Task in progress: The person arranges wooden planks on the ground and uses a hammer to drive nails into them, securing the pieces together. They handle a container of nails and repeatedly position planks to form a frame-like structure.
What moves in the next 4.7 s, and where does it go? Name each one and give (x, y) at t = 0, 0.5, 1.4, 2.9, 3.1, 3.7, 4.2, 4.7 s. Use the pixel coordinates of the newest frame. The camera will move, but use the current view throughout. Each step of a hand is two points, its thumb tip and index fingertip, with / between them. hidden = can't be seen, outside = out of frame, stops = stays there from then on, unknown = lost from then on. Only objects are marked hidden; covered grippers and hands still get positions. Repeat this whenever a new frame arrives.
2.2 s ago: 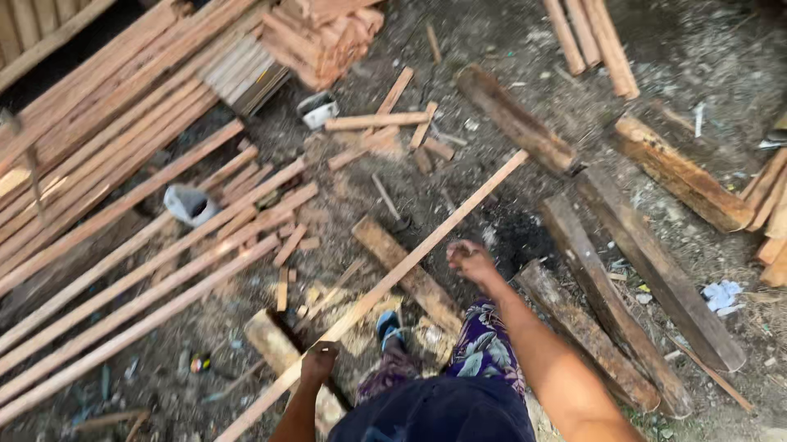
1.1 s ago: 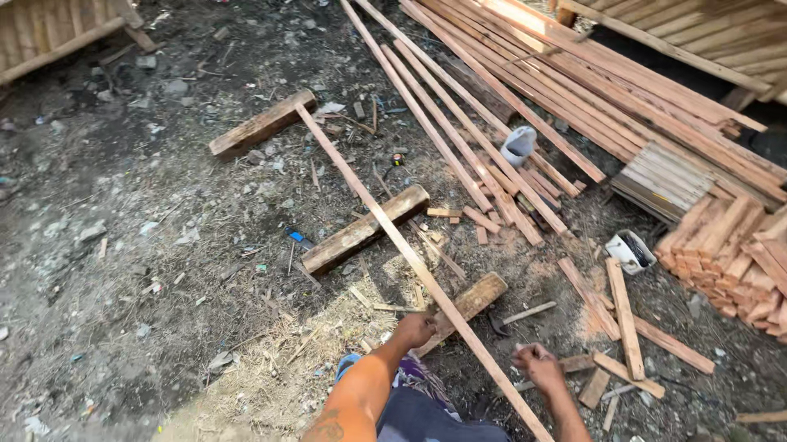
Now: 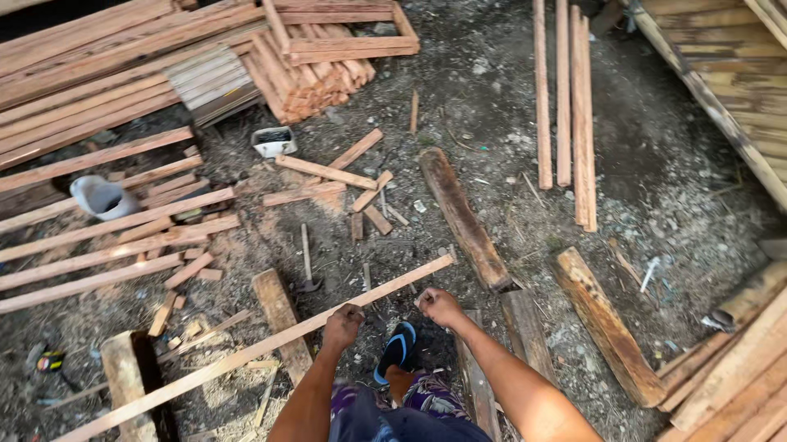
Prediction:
long thin wooden plank: (264, 347) (296, 330) (315, 329) (323, 283) (334, 279) (324, 293) (331, 300) (331, 300)
dark weathered wooden beam: (464, 219) (464, 219) (461, 207) (442, 237) (437, 229) stops
left hand: (359, 314)/(359, 309) (398, 274)/(396, 272) (442, 267)/(432, 248) (415, 230)/(411, 217) (431, 222)/(427, 209) (384, 230)/(376, 225) (350, 271)/(346, 272) (273, 190)/(272, 191)
right hand: (416, 301)/(422, 305) (456, 274)/(461, 266) (465, 226)/(475, 209) (433, 246)/(448, 219) (446, 222)/(458, 212) (394, 222)/(391, 213) (347, 220)/(343, 215) (287, 152)/(289, 163)

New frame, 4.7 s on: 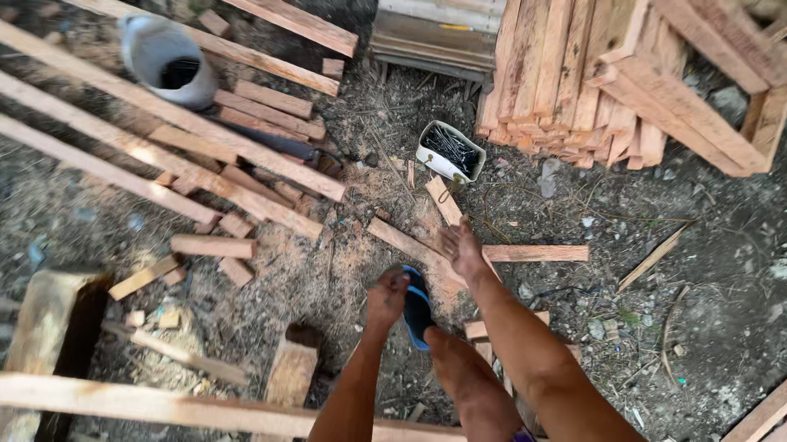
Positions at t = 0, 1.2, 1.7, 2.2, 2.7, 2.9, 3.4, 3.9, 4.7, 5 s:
long thin wooden plank: (234, 415) (234, 415) (234, 415) (234, 415) (234, 415) (234, 415) (234, 415) outside outside outside
white plastic nail container: (450, 152) (391, 358) (421, 384) (414, 369) stops
claw hammer with wooden handle: (362, 350) (362, 350) (362, 350) (352, 326) (462, 362) (481, 386) outside outside outside outside
left hand: (404, 280)/(400, 271) outside/(327, 440) (346, 382)/(344, 383) (350, 351)/(347, 338) (412, 373)/(424, 366) (404, 370)/(403, 365) (515, 432)/(520, 430) outside outside outside
right hand: (464, 219)/(450, 227) (427, 365)/(417, 386) (448, 394)/(443, 413) (437, 377)/(443, 390) (467, 404)/(476, 389) (481, 420)/(484, 411) outside outside outside outside

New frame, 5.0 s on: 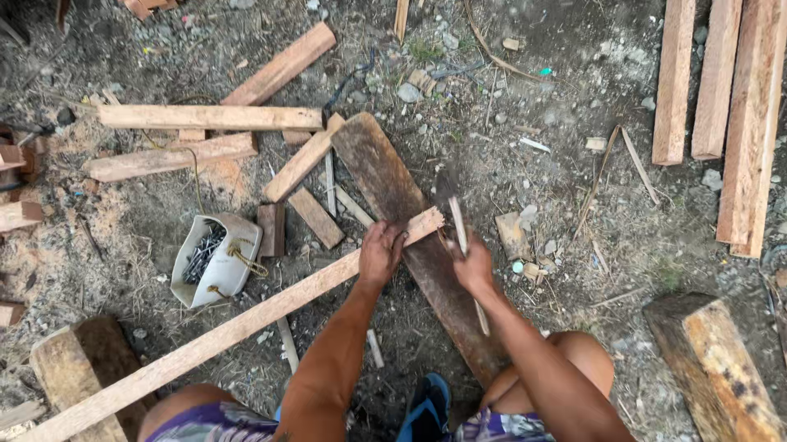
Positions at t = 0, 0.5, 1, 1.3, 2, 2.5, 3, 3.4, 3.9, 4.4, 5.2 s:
long thin wooden plank: (234, 330) (269, 311) (299, 299) (300, 296) (300, 289) (300, 288) (303, 290) (304, 288) (302, 290) (268, 299) (271, 290)
dark weathered wooden beam: (421, 246) (421, 246) (421, 246) (421, 246) (421, 246) (421, 246) (421, 246) (421, 246) (421, 246) (421, 246) (448, 263)
claw hammer with wooden handle: (461, 233) (450, 250) (460, 254) (451, 262) (495, 244) (518, 267) (550, 226) (522, 221) (545, 249) (511, 252) (504, 262)
left hand: (403, 234)/(402, 224) (405, 238)/(399, 233) (406, 240)/(401, 236) (395, 219)/(401, 219) (418, 217)/(414, 210) (417, 222)/(419, 213) (408, 258)/(389, 233) (406, 257)/(389, 237) (406, 256)/(390, 235) (408, 252)/(390, 231) (402, 240)/(381, 218)
right hand: (455, 243)/(462, 229) (463, 273)/(468, 268) (464, 278)/(465, 276) (457, 282)/(466, 276) (490, 274)/(485, 264) (505, 270)/(503, 259) (512, 262)/(510, 264) (513, 270)/(506, 259) (508, 273)/(508, 266) (474, 266)/(511, 238) (422, 287)/(453, 243)

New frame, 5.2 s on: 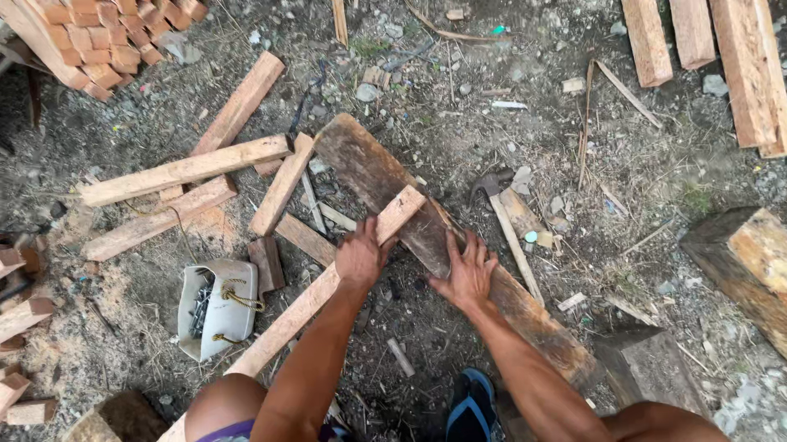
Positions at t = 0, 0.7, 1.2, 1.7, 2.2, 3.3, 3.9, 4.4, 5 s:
long thin wooden plank: (289, 324) (308, 317) (307, 322) (306, 319) (313, 313) (308, 318) (314, 313) (306, 318) (307, 309)
claw hammer with wooden handle: (510, 233) (510, 233) (510, 233) (510, 233) (510, 233) (512, 173) (485, 219) (544, 216) (487, 196)
left hand: (394, 237)/(367, 220) (411, 247)/(386, 222) (414, 249)/(389, 231) (409, 248)/(387, 224) (413, 245)/(387, 220) (411, 245)/(391, 230) (411, 239)/(388, 219) (412, 246)/(393, 227) (413, 242)/(389, 215)
right hand: (430, 281)/(450, 226) (440, 225)/(454, 203) (435, 215)/(446, 206) (435, 212)/(446, 202) (435, 213)/(445, 204) (510, 223)/(512, 210) (505, 221)/(494, 222) (511, 236)/(508, 255) (501, 232)/(501, 231)

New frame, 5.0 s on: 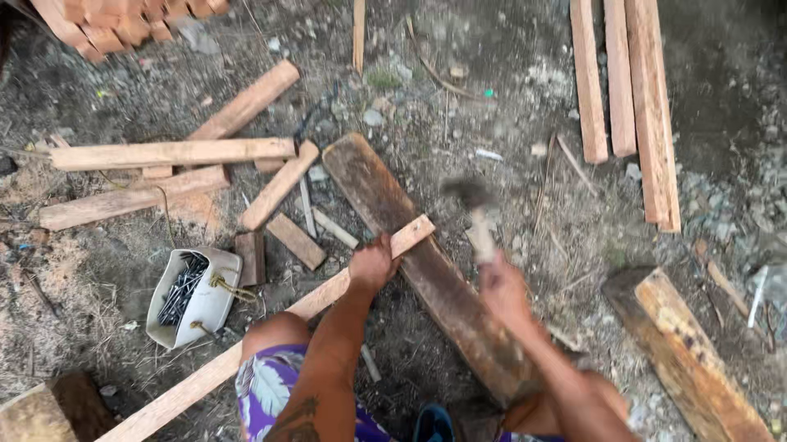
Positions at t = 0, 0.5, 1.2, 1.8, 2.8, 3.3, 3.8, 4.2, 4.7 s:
long thin wooden plank: (298, 312) (256, 349) (274, 334) (275, 327) (281, 331) (236, 358) (137, 440) stops
claw hammer with wooden handle: (480, 230) (496, 251) (611, 151) (669, 199) (524, 175) (451, 277) (327, 286) (303, 309) (306, 307)
left hand: (404, 260)/(385, 234) (399, 268)/(379, 239) (375, 282)/(356, 255) (375, 280)/(355, 259) (376, 285)/(357, 257) (376, 281)/(358, 260) (203, 289)/(204, 280) (205, 281)/(204, 272) (173, 290)/(172, 288)
right hand: (489, 260)/(488, 260) (497, 290)/(498, 282) (528, 236)/(521, 231) (581, 250)/(567, 227) (495, 249)/(491, 241) (446, 292)/(452, 302) (328, 312)/(339, 305) (302, 328)/(323, 322) (308, 329)/(318, 317)

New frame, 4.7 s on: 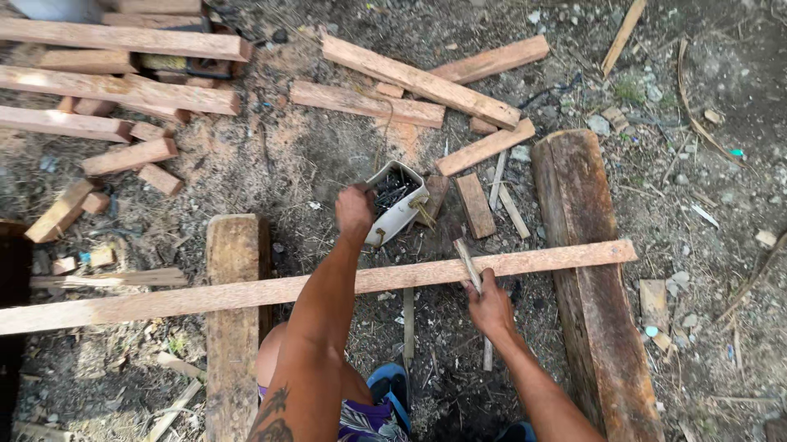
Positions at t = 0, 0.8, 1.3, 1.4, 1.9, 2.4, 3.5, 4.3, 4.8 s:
long thin wooden plank: (301, 289) (301, 289) (301, 289) (301, 289) (301, 289) (301, 289) (301, 289) outside outside
claw hammer with wooden handle: (469, 266) (171, 133) outside outside outside outside outside outside outside
left hand: (371, 192)/(369, 190) (157, 283)/(177, 287) unknown
right hand: (470, 286)/(482, 281) (24, 181)/(78, 203) unknown

